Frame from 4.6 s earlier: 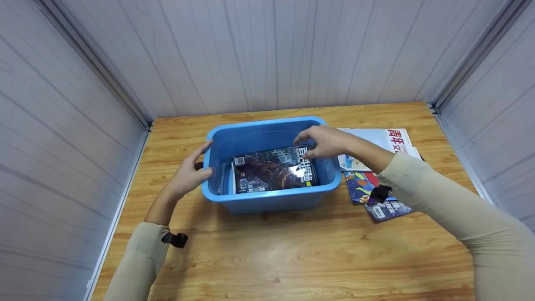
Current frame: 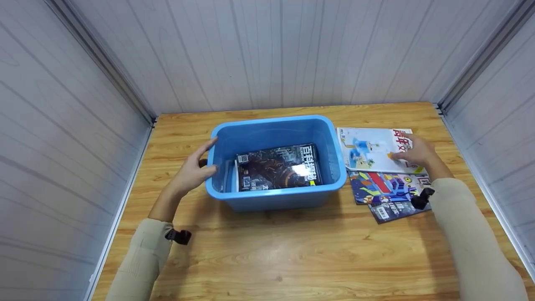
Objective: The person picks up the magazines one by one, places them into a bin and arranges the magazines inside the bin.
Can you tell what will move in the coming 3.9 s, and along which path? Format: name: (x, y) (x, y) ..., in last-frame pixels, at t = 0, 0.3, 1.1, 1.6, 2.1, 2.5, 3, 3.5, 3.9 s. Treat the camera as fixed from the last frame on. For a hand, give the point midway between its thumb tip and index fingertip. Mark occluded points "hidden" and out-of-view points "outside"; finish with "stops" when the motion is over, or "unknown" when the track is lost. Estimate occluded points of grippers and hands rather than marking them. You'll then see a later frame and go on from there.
white magazine with red title: (378, 150) (378, 150) (379, 149) (379, 149) (381, 150) (383, 150) (382, 149) (383, 144) (384, 137)
right hand: (397, 143) (396, 145) (395, 145) (394, 144) (401, 146) (406, 143) (404, 141) (406, 136) (406, 134)

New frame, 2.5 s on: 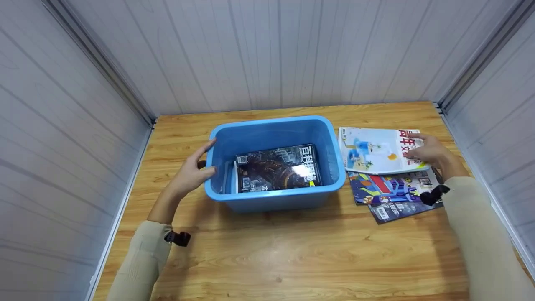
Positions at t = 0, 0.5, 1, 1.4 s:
white magazine with red title: (382, 150) (381, 149) (382, 144) (383, 137)

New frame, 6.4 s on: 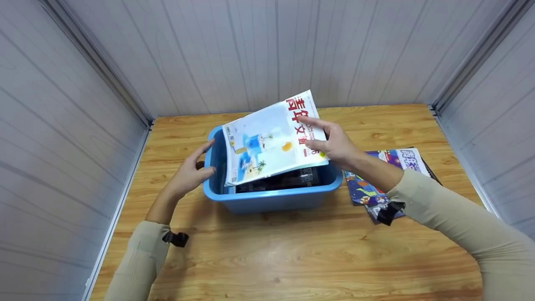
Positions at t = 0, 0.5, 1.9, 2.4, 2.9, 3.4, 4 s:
white magazine with red title: (272, 140) (266, 148) (267, 164) (269, 165) (272, 173) stops
right hand: (299, 129) (292, 136) (281, 159) (287, 168) (294, 159) (291, 157) (295, 144)

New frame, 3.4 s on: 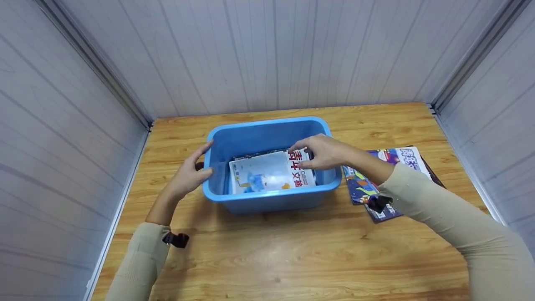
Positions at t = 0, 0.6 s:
right hand: (290, 157) (294, 144)

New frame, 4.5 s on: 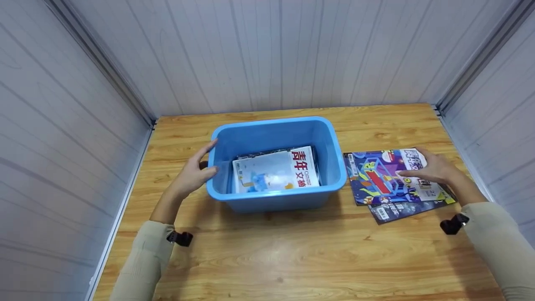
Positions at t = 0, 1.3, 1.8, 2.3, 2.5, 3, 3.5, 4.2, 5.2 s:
purple cartoon magazine: (394, 176) (393, 175) (393, 175) (394, 176) (394, 176) (395, 177) (395, 169) (395, 162) (399, 145)
right hand: (407, 158) (404, 166) (407, 165) (404, 166) (408, 167) (415, 163) (417, 153) (418, 147) (428, 132)

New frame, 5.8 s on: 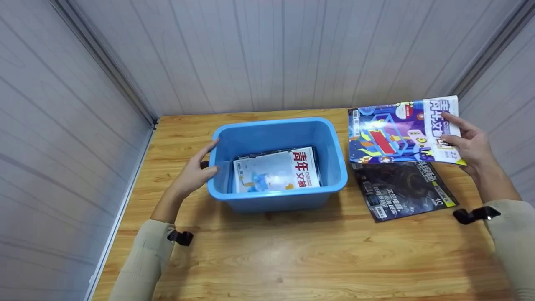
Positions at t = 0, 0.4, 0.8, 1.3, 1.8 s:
purple cartoon magazine: (405, 131) (402, 121) stops
left hand: (217, 152) (216, 152) (228, 159) (246, 144) (261, 136)

